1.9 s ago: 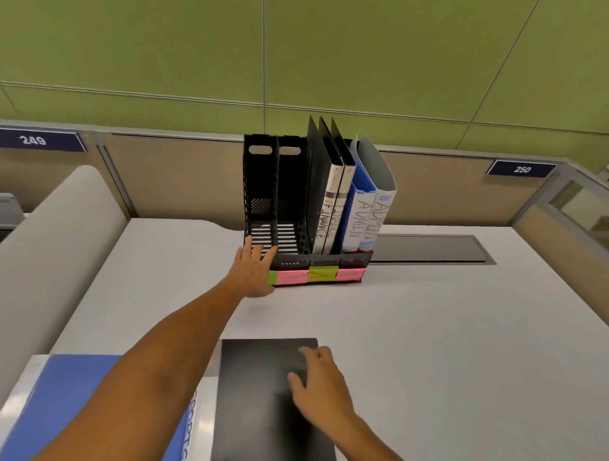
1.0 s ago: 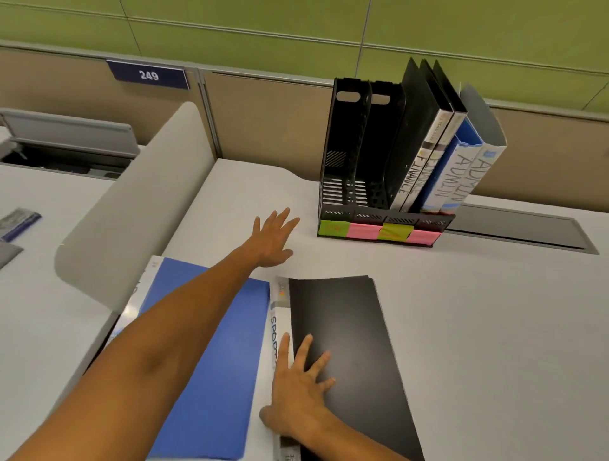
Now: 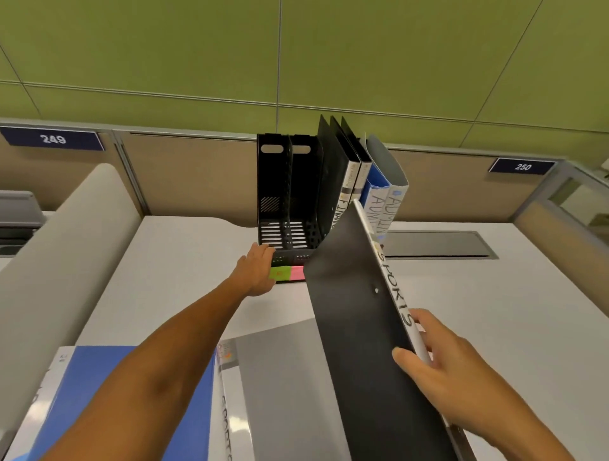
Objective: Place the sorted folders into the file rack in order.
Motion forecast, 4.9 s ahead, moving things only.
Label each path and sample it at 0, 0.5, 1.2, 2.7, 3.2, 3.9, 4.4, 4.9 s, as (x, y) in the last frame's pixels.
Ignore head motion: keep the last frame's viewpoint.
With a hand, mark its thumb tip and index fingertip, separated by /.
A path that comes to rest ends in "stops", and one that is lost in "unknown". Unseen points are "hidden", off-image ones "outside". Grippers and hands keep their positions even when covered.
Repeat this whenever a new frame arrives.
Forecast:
black SPORTS folder: (376, 342) (392, 102) (297, 143) (319, 181) stops
grey SPORTS folder: (284, 399) (284, 399) (284, 399) hidden hidden (337, 381) (448, 153) (360, 115)
right hand: (392, 340)/(394, 318) (371, 196)/(380, 205) (296, 198)/(294, 190) unknown

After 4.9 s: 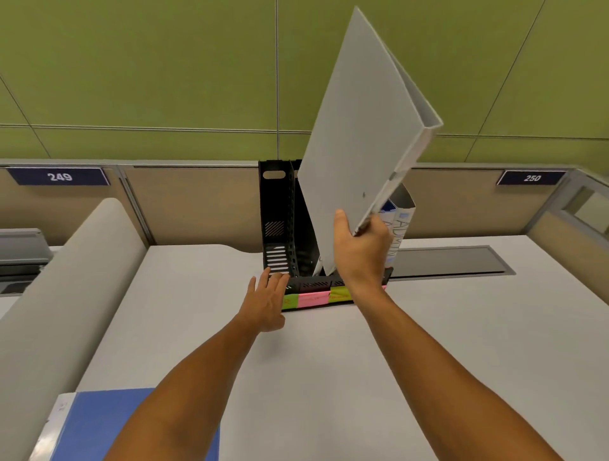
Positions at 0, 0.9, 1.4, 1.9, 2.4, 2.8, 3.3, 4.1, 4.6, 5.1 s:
grey SPORTS folder: (362, 147) (366, 134) (327, 172) (325, 177) (307, 217) stops
blue HR folder: (100, 426) (100, 426) (100, 426) (100, 426) (100, 426) (100, 426) (100, 426) outside outside outside
left hand: (281, 316)/(286, 274) (286, 317)/(285, 275) (284, 316)/(284, 274) (285, 317)/(285, 275) (286, 317)/(286, 276) (285, 320)/(282, 276) (220, 450)/(204, 402) outside outside outside
right hand: (340, 209)/(342, 222) (346, 194)/(351, 196) (309, 206)/(328, 195) (324, 193)/(340, 173) (328, 179)/(325, 157) (311, 262)/(335, 222) outside/(281, 412) outside outside outside

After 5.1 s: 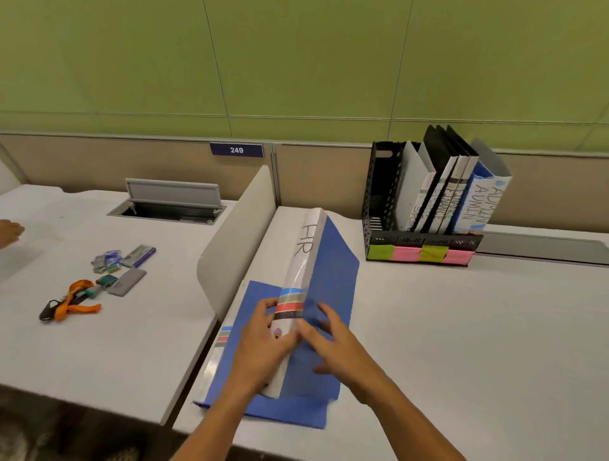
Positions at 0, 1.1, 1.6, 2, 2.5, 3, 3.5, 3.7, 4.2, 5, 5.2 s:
blue HR folder: (319, 295) (450, 202) (449, 158) (430, 153) (423, 167) (410, 174) (395, 178) (391, 179) (388, 189) (379, 185) (379, 184)
left hand: (305, 327)/(286, 303) (422, 275)/(411, 220) (372, 224)/(356, 216) (372, 229)/(378, 225) (371, 227)/(374, 219) (373, 225)/(366, 208) (374, 222)/(369, 209) (379, 221)/(372, 208) (374, 222)/(370, 209) (377, 229)/(373, 216) (374, 242)/(370, 221)
right hand: (299, 320)/(316, 296) (420, 227)/(446, 215) (420, 182)/(433, 182) (399, 177)/(413, 179) (398, 185)/(417, 184) (389, 200)/(400, 206) (381, 195)/(398, 189) (378, 202)/(395, 195) (377, 213)/(393, 210) (367, 212)/(384, 204) (366, 222)/(390, 210)

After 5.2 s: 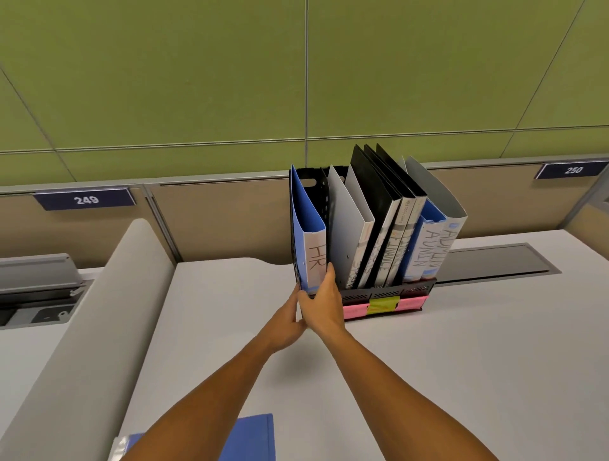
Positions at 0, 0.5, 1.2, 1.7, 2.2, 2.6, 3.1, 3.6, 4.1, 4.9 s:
blue HR folder with SRS logo: (238, 440) (238, 440) outside outside outside (466, 437) (596, 252) (394, 131) (324, 158) (336, 188)
left hand: (316, 315)/(305, 281) (254, 413)/(248, 370) outside outside outside outside (314, 330)/(322, 320) (302, 291)/(296, 280) (302, 293)/(302, 283) (302, 290)/(301, 279)
right hand: (300, 290)/(329, 264) (284, 388)/(302, 341) outside outside outside/(321, 445) outside/(468, 433) (560, 342)/(608, 374) (380, 175)/(399, 169) (318, 195)/(328, 172) (334, 213)/(341, 206)

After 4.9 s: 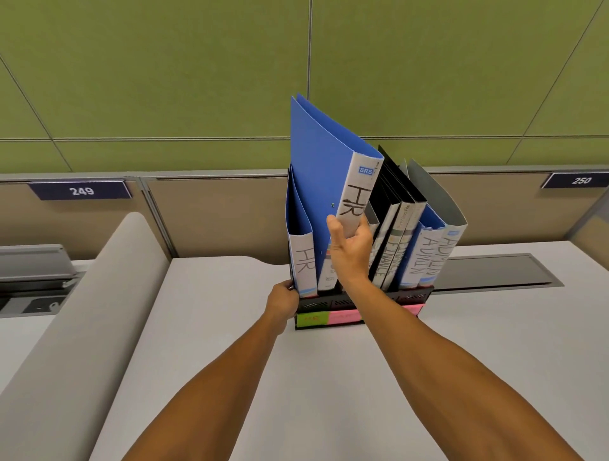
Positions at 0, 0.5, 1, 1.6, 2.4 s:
blue HR folder with SRS logo: (333, 190) (330, 198) (326, 225) (320, 232) (326, 238)
left hand: (295, 293)/(296, 281) (294, 296)/(296, 282) (299, 296)/(297, 273) (303, 295)/(295, 256) (304, 292)/(299, 271)
right hand: (329, 216)/(337, 210) (326, 220)/(334, 214) (319, 252)/(347, 222) (313, 208)/(320, 220) (292, 210)/(322, 191)

